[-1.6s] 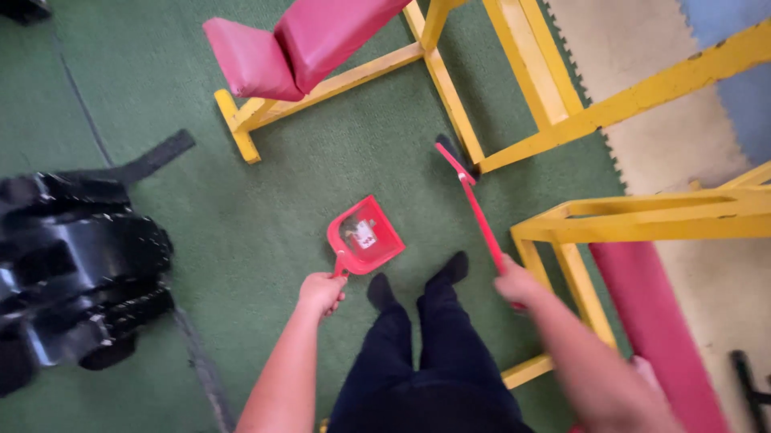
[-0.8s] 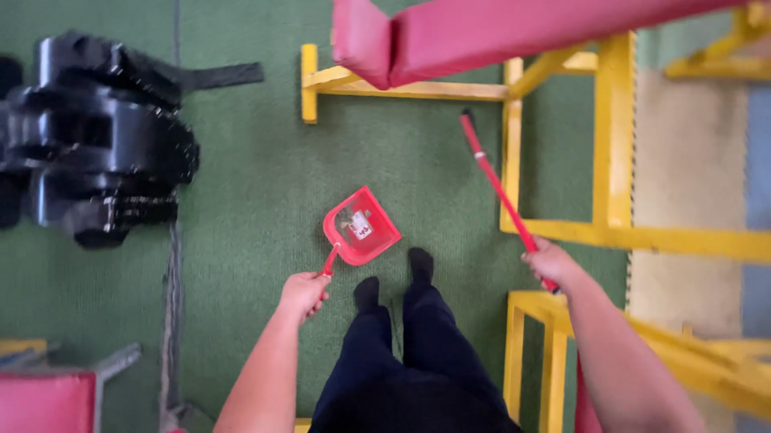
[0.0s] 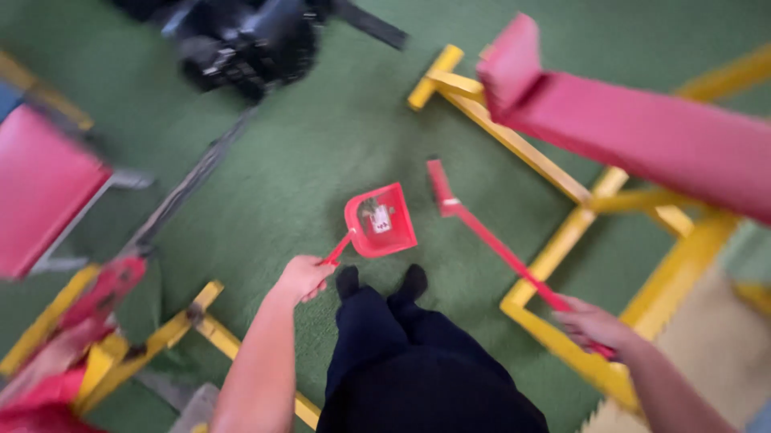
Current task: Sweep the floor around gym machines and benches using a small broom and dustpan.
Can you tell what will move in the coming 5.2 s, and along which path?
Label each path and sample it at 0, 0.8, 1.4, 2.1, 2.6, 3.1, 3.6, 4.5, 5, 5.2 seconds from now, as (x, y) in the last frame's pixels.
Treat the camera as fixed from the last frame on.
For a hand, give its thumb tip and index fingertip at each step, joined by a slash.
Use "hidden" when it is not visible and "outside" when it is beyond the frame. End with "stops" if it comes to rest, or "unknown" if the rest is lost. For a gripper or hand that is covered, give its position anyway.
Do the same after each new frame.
red long-handled dustpan: (378, 223) (237, 295) (195, 329) (181, 333) (186, 323) (189, 344) (222, 382) (233, 406) (226, 407) (224, 408)
small red broom with black bristles: (479, 230) (332, 279) (335, 195) (260, 218) (242, 277) (219, 137) (283, 322) (284, 338) (319, 268) (305, 309)
left hand: (331, 268)/(330, 276) (223, 342)/(229, 349) (184, 394)/(196, 398) (184, 379)/(195, 386) (196, 370)/(207, 377) (207, 425)/(219, 421) (250, 415)/(261, 419) (259, 428)/outside (252, 425)/outside (248, 424)/outside
right hand: (556, 316)/(548, 296) (378, 347)/(381, 314) (367, 247)/(370, 243) (318, 253)/(319, 231) (307, 284)/(302, 271) (275, 134)/(289, 124) (350, 300)/(330, 288) (362, 327)/(347, 307) (389, 282)/(379, 266) (388, 303)/(370, 287)

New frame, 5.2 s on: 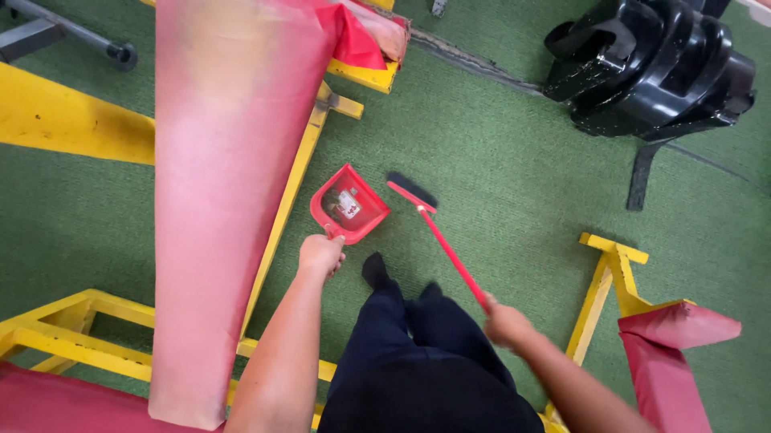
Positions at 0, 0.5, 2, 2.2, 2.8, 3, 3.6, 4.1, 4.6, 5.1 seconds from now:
red long-handled dustpan: (348, 206) (351, 208) (328, 208) (328, 211) (420, 95) (427, 56) (435, 41) (434, 40) outside outside
small red broom with black bristles: (437, 236) (438, 238) (385, 193) (388, 220) (481, 23) outside (485, 50) (473, 51) outside outside
left hand: (342, 236)/(340, 257) (349, 238)/(347, 258) (309, 255)/(313, 270) (315, 246)/(317, 262) (392, 155)/(391, 162) (417, 120)/(415, 127) (441, 71)/(444, 79) (434, 80)/(434, 89) (454, 40)/(451, 47) outside
right hand: (496, 320)/(492, 293) (477, 308)/(477, 294) (431, 263)/(431, 237) (453, 277)/(442, 253) (543, 89)/(536, 69) (527, 27)/(518, 9) (562, 89)/(545, 70) (529, 107)/(516, 86) (623, 41)/(615, 10) outside

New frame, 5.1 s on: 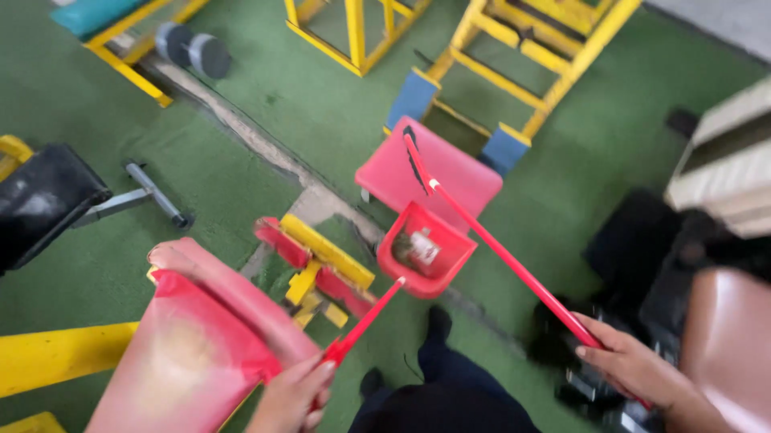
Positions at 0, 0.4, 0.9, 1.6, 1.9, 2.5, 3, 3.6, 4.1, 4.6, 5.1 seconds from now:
red long-handled dustpan: (423, 253) (390, 178) (319, 97) (284, 81) (277, 80) (284, 75) (285, 71) (233, 45) (226, 44) (220, 39) (204, 32)
small red broom with black bristles: (482, 232) (472, 141) (414, 71) (369, 58) (316, 93) (330, 66) (351, 49) (360, 30) (281, 68) (276, 76) (256, 5)
left hand: (327, 366)/(335, 368) (293, 314)/(304, 319) (255, 177)/(261, 181) (276, 108)/(281, 114) (287, 97)/(291, 103) (293, 97)/(298, 103) (258, 91)/(262, 99) (223, 63)/(226, 69) (218, 54)/(222, 62) (213, 52)/(217, 59) (181, 52)/(187, 60)
right hand: (577, 352)/(568, 317) (561, 222)/(551, 199) (486, 131)/(480, 117) (393, 90)/(399, 85) (362, 111)/(363, 109) (361, 97)/(362, 93) (408, 72)/(410, 68) (364, 61)/(374, 66) (309, 87)/(319, 87) (283, 109)/(291, 109) (286, 23)/(294, 19)

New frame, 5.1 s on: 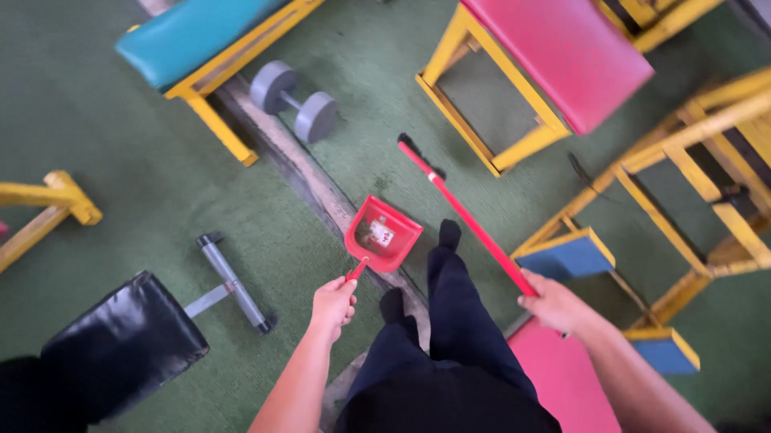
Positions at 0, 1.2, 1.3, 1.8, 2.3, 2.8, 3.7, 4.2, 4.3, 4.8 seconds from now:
red long-handled dustpan: (381, 237) (365, 168) (364, 170) (364, 191) (377, 242) (375, 281) (277, 338) (265, 342) (267, 343) (270, 349)
small red broom with black bristles: (461, 212) (434, 164) (426, 132) (422, 193) (426, 116) (430, 253) (181, 192) (287, 287) (291, 281) (224, 214)
left hand: (353, 281)/(353, 276) (393, 193)/(393, 195) (393, 195)/(395, 197) (396, 225)/(397, 224) (401, 306)/(394, 301) (403, 311)/(402, 307) (313, 367)/(313, 363) (297, 347)/(298, 347) (297, 347)/(298, 347) (308, 364)/(307, 362)
right hand: (520, 300)/(521, 269) (528, 187)/(511, 166) (525, 161)/(508, 142) (492, 225)/(475, 203) (488, 155)/(484, 139) (520, 262)/(503, 244) (254, 170)/(249, 163) (358, 233)/(335, 234) (349, 217)/(325, 221) (291, 213)/(288, 211)

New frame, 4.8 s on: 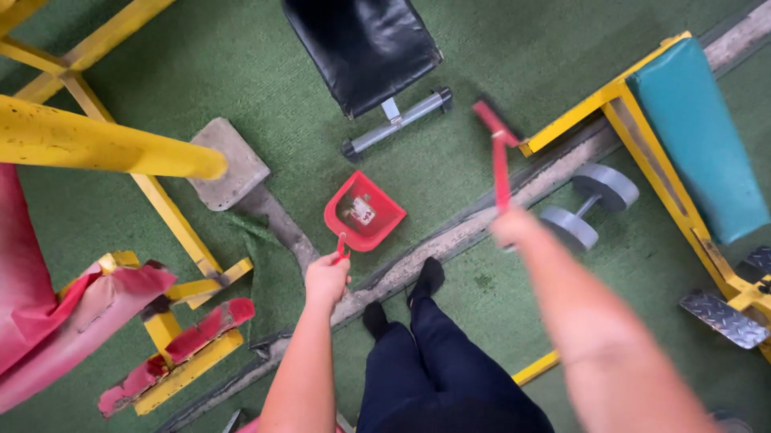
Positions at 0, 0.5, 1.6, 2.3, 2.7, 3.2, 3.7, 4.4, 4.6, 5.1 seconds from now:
red long-handled dustpan: (361, 214) (354, 234) (305, 288) (276, 234) (278, 243) (279, 248) (289, 266) (318, 298) (319, 301) (370, 252)
small red broom with black bristles: (500, 160) (440, 236) (383, 261) (295, 109) (331, 211) (292, 179) (402, 213) (379, 304) (389, 306) (484, 200)
left hand: (346, 259)/(344, 251) (312, 302)/(313, 290) (267, 352)/(272, 339) (302, 270)/(303, 265) (297, 273)/(300, 269) (299, 277)/(300, 271) (291, 335)/(293, 323) (324, 341)/(323, 330) (313, 350)/(317, 339) (351, 321)/(350, 311)
right hand: (494, 232)/(494, 225) (527, 323)/(526, 290) (469, 344)/(464, 305) (361, 153)/(354, 132) (425, 216)/(403, 195) (364, 208)/(355, 186) (520, 256)/(508, 226) (449, 367)/(442, 333) (470, 355)/(457, 322) (518, 266)/(516, 253)

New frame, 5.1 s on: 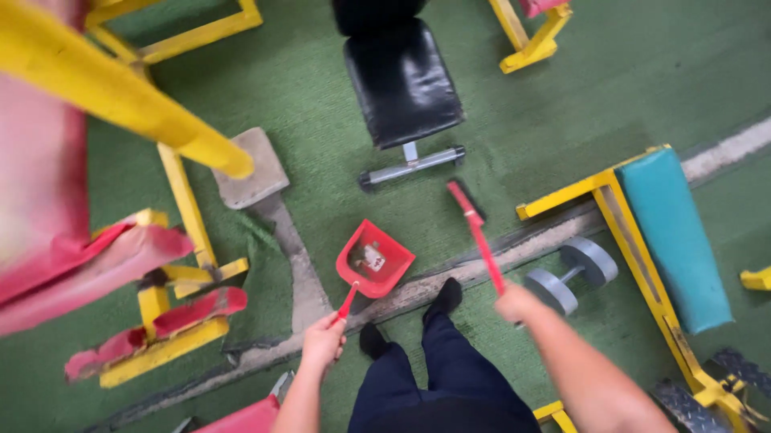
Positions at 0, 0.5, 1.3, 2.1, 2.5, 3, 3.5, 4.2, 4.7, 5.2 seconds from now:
red long-handled dustpan: (372, 261) (455, 206) (578, 38) (535, 18) (538, 12) (546, 8) outside outside stops
small red broom with black bristles: (479, 238) (520, 219) (696, 70) (558, 89) (646, 71) (578, 72) (723, 11) (676, 34) (690, 29) (723, 12)
left hand: (343, 320)/(342, 312) (410, 263)/(406, 256) (526, 73)/(520, 73) (511, 26)/(505, 32) (522, 28)/(518, 35) (520, 18)/(515, 26) (589, 17)/(581, 24) outside/(632, 4) outside/(636, 3) outside/(630, 2)
right hand: (502, 302)/(501, 291) (602, 306)/(592, 284) (686, 185)/(695, 175) (596, 156)/(600, 146) (627, 120)/(631, 119) (622, 138)/(622, 130) (746, 74)/(750, 67) (769, 80)/(744, 71) (721, 73)/(715, 87) (756, 74)/(751, 68)

